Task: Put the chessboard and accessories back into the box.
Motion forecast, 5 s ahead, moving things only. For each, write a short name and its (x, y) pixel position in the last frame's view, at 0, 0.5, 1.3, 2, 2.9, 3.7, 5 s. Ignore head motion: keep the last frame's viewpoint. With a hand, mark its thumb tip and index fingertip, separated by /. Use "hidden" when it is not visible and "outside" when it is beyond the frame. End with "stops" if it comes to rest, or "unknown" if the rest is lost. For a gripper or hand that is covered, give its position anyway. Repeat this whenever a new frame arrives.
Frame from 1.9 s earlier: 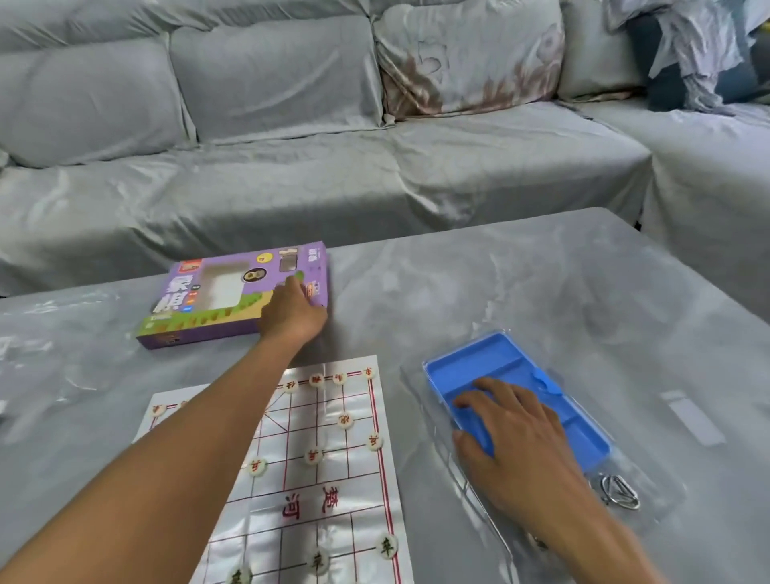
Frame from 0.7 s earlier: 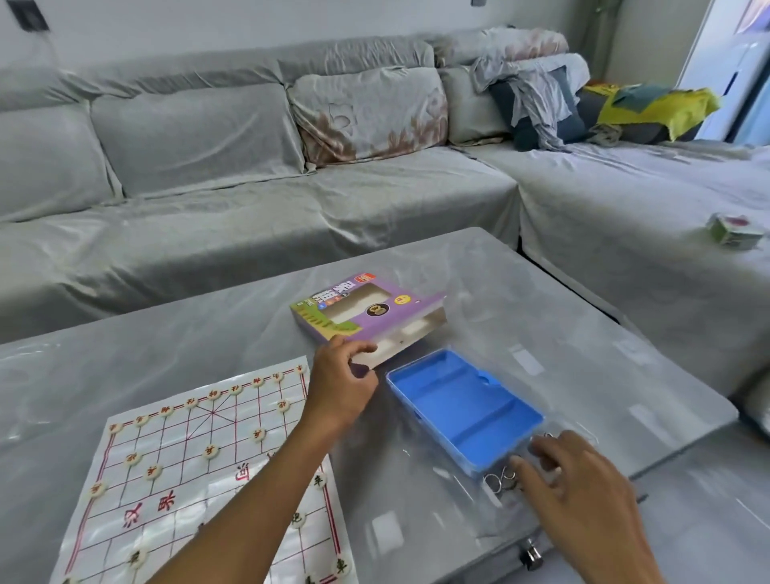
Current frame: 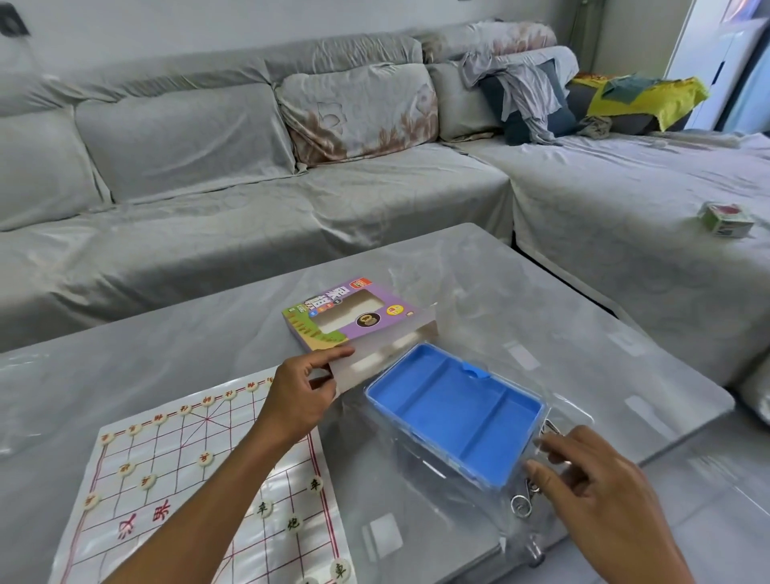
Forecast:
purple chess box: (359, 326) (360, 329) (375, 329) (410, 355) (396, 360) (388, 331) (404, 310)
blue case in clear plastic tray: (455, 414) (447, 426) (465, 411) (426, 392) (387, 337) hidden hidden
left hand: (338, 379)/(353, 348) (343, 381)/(359, 349) (367, 390)/(379, 356) (382, 423)/(409, 392) (338, 390)/(349, 360) (320, 341)/(331, 320) (337, 290)/(342, 276)
right hand: (523, 477)/(529, 459) (520, 467)/(527, 456) (517, 462)/(529, 446) (447, 435)/(454, 428) (483, 346)/(463, 330) (481, 319)/(464, 292) (489, 274)/(475, 258)

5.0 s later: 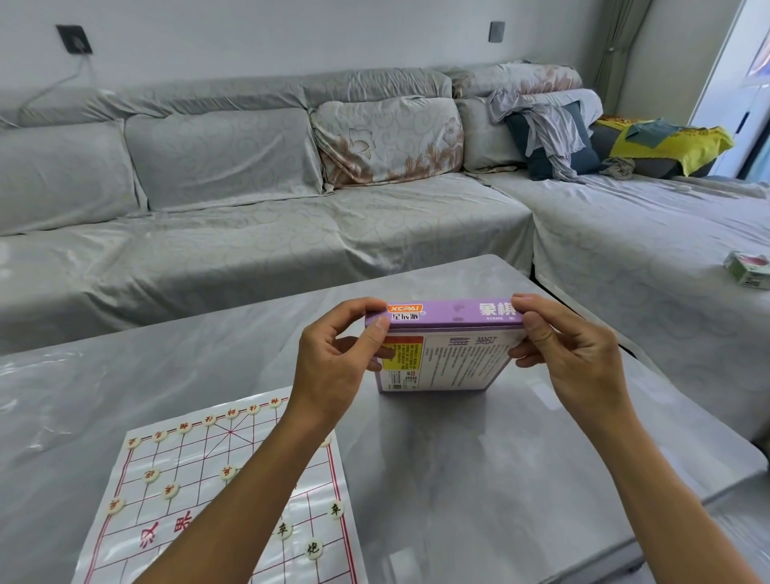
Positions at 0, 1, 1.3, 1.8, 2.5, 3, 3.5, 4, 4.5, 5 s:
purple chess box: (443, 344) (465, 388) (468, 388) (439, 364) (411, 357) (485, 344) (498, 397) (477, 395) (498, 385) (476, 315)
blue case in clear plastic tray: hidden (451, 369) (451, 369) (419, 348) hidden hidden (478, 384) (465, 384) (481, 374) (467, 311)
left hand: (380, 320)/(385, 307) (408, 423)/(401, 385) (409, 425)/(397, 387) (436, 409)/(425, 362) (388, 342)/(386, 314) (455, 406)/(457, 352) (447, 443)/(437, 403) (420, 432)/(414, 402) (428, 439)/(423, 392) (418, 399)/(406, 356)
right hand: (527, 316)/(515, 299) (524, 401)/(525, 369) (542, 404)/(548, 398) (493, 378)/(489, 359) (451, 313)/(444, 288) (525, 346)/(511, 326) (565, 422)/(559, 400) (536, 425)/(549, 406) (462, 459)/(462, 417) (442, 355)/(466, 343)

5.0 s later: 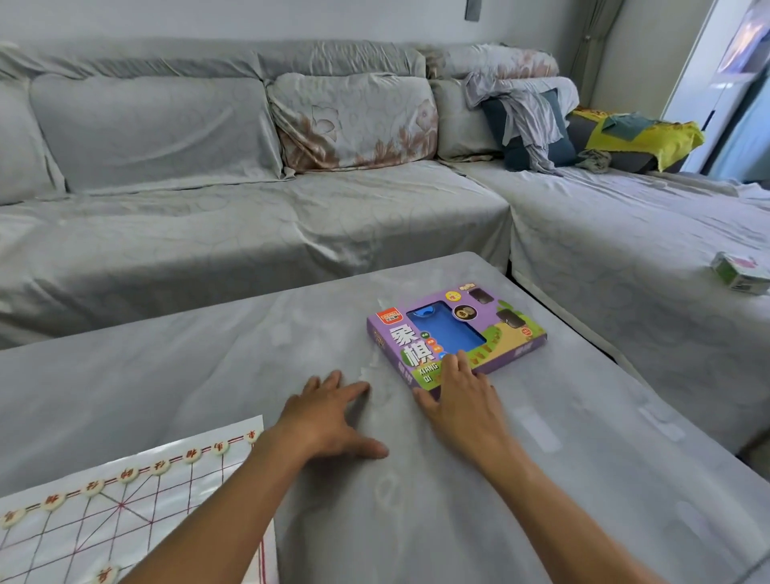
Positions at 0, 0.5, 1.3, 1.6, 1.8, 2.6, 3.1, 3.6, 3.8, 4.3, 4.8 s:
purple chess box: (457, 334) (448, 282) (381, 299) (381, 299) hidden hidden hidden hidden hidden hidden hidden
blue case in clear plastic tray: (446, 328) (438, 277) (388, 290) hidden hidden hidden hidden hidden hidden hidden hidden
left hand: (384, 443)/(370, 381) (365, 435)/(368, 358) (102, 450)/(109, 415) outside outside unknown
right hand: (414, 381)/(444, 364) (411, 315)/(436, 303) (296, 414)/(302, 387) outside outside unknown

